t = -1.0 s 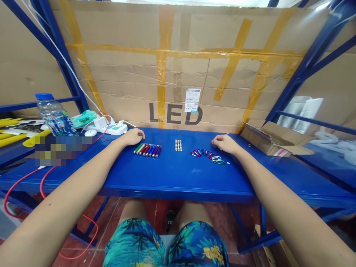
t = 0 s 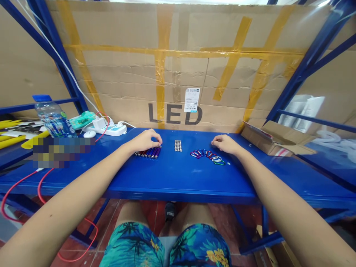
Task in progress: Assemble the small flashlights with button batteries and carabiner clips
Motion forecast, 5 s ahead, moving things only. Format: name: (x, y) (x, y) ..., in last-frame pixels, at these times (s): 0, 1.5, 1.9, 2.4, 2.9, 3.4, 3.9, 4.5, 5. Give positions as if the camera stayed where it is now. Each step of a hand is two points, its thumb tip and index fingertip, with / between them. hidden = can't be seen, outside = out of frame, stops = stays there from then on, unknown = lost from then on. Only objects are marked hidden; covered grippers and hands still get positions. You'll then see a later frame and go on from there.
purple flashlight body: (157, 153) (160, 155) (169, 156) (171, 156) (180, 137) (187, 127) (191, 137) (191, 137) (194, 135)
left hand: (161, 144)/(162, 144) (164, 151)/(163, 152) (171, 144)/(170, 146) (179, 155)/(174, 153) (180, 141)/(181, 133) (178, 135)/(180, 135) (176, 150)/(183, 152) (176, 153)/(183, 153) (178, 155)/(180, 157)
right hand: (212, 143)/(213, 146) (211, 144)/(212, 147) (211, 144)/(212, 147) (211, 144)/(212, 147) (198, 136)/(198, 140) (186, 127)/(189, 133) (189, 139)/(194, 144) (189, 139)/(195, 143) (192, 136)/(196, 141)

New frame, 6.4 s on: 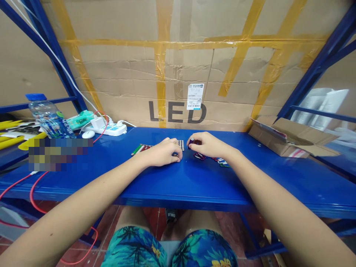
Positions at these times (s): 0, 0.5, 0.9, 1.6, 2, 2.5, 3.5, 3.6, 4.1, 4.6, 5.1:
purple flashlight body: (192, 143) (189, 142) (189, 143) (190, 142) (190, 142) (190, 142) (188, 143) (188, 148) (189, 140) (188, 142) (185, 151)
left hand: (180, 159)/(179, 163) (183, 142)/(185, 138) (185, 145)/(190, 141) (185, 145)/(188, 144) (185, 145)/(187, 145) (185, 145)/(187, 144) (175, 149)/(178, 151) (174, 152)/(178, 154) (173, 154)/(175, 156) (172, 154)/(172, 155) (173, 148)/(174, 148)
right hand: (190, 145)/(190, 149) (187, 145)/(184, 146) (184, 146)/(179, 146) (185, 146)/(184, 147) (186, 146)/(183, 146) (186, 145)/(183, 146) (187, 148)/(184, 146) (187, 153)/(184, 151) (189, 143)/(186, 140) (186, 145)/(182, 143) (184, 156)/(182, 155)

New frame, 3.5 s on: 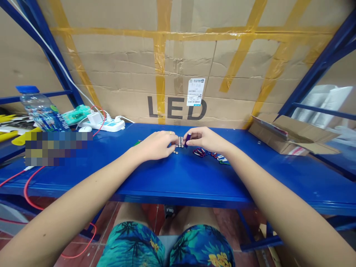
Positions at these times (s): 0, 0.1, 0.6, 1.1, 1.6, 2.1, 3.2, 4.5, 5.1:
purple flashlight body: (188, 139) (188, 144) (189, 136) (188, 138) (185, 148) (186, 146) (189, 141) (190, 139) (187, 143)
silver button battery: (175, 152) (175, 152) hidden hidden hidden (175, 139) (185, 142) hidden hidden
silver button battery: (177, 153) (177, 153) (177, 153) (177, 153) (177, 153) (177, 153) (177, 153) hidden (181, 145)
left hand: (174, 145)/(177, 147) (173, 149)/(177, 150) (172, 150)/(174, 152) (171, 151)/(171, 152) (172, 144)/(174, 145) (175, 139)/(174, 138) (187, 144)/(189, 144) (176, 151)/(178, 152) (179, 145)/(179, 147)
right hand: (186, 145)/(184, 143) (187, 149)/(184, 147) (189, 139)/(185, 136) (186, 141)/(182, 139) (184, 153)/(181, 151) (184, 152)/(180, 151) (184, 146)/(185, 147) stops

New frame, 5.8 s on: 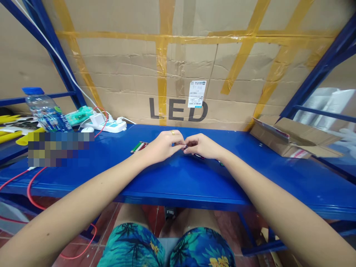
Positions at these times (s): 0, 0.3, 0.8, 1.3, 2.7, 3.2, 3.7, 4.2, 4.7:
purple flashlight body: (186, 147) (186, 147) (187, 135) (193, 132) (163, 121) (180, 134) (179, 136) (177, 142) (178, 141)
small flashlight end cap: hidden hidden (165, 146) (165, 146) hidden (184, 131) (182, 134) (181, 140) (181, 139)
left hand: (185, 145)/(185, 148) (184, 147)/(185, 149) (199, 157)/(199, 160) (205, 163)/(206, 161) (169, 121)/(167, 120) (182, 138)/(183, 137) (180, 133)/(180, 142) (181, 141)/(180, 144) (181, 140)/(180, 143)
right hand: (184, 152)/(184, 151) (184, 153)/(185, 152) (187, 140)/(187, 140) (189, 137)/(190, 138) (169, 146)/(168, 150) (186, 131)/(186, 131) (185, 133)/(183, 136) (182, 141)/(185, 146) (181, 140)/(187, 144)

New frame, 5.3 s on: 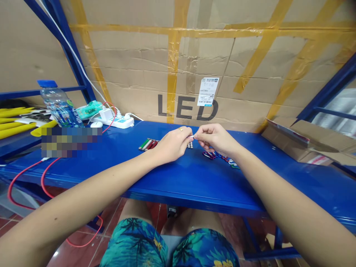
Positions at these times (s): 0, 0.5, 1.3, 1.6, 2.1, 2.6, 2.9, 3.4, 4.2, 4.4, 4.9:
purple flashlight body: (189, 138) (186, 135) (185, 137) (185, 136) (183, 133) (187, 137) (184, 134) (184, 135) (186, 138) (186, 138) (181, 129)
small flashlight end cap: (193, 137) (190, 135) (190, 136) (188, 135) (187, 132) (192, 136) (190, 133) (190, 133) (192, 134) (192, 134) (188, 131)
purple carabiner clip: (207, 155) (207, 155) (202, 158) (198, 159) (194, 149) (197, 140) (197, 138) (196, 138) (198, 132) stops
left hand: (192, 137)/(192, 141) (190, 134)/(193, 132) (190, 137)/(192, 137) (189, 135)/(191, 135) (187, 133)/(189, 132) (192, 139)/(191, 140) (192, 135)/(190, 138) (192, 136)/(190, 139) (193, 136)/(190, 136) (192, 136)/(190, 136) (183, 128)/(185, 128)
right hand: (192, 137)/(199, 140) (209, 146)/(206, 148) (201, 154)/(202, 156) (194, 154)/(203, 157) (195, 153)/(194, 153) (194, 140)/(198, 140) (195, 137)/(202, 138) (195, 139)/(203, 136) (200, 133)/(204, 136) (198, 134)/(202, 137) (198, 137)/(199, 136)

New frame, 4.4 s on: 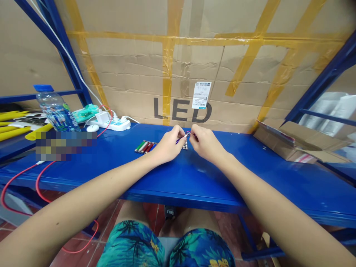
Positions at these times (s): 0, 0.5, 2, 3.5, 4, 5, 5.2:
purple flashlight body: (180, 139) (176, 131) (184, 138) (184, 138) (185, 138) stops
small flashlight end cap: (186, 136) (182, 133) (192, 138) (192, 138) (193, 138) (195, 135) (195, 136)
purple carabiner clip: (190, 133) (189, 136) (197, 139) (197, 139) (198, 139) (200, 137) (200, 136)
left hand: (185, 138)/(184, 137) (177, 130)/(179, 130) (163, 112)/(183, 122) stops
right hand: (192, 135)/(195, 138) (192, 139)/(193, 138) (183, 140)/(178, 138) (183, 140)/(177, 138) (184, 140)/(178, 138) (187, 138)/(182, 138) (187, 139)/(182, 137)

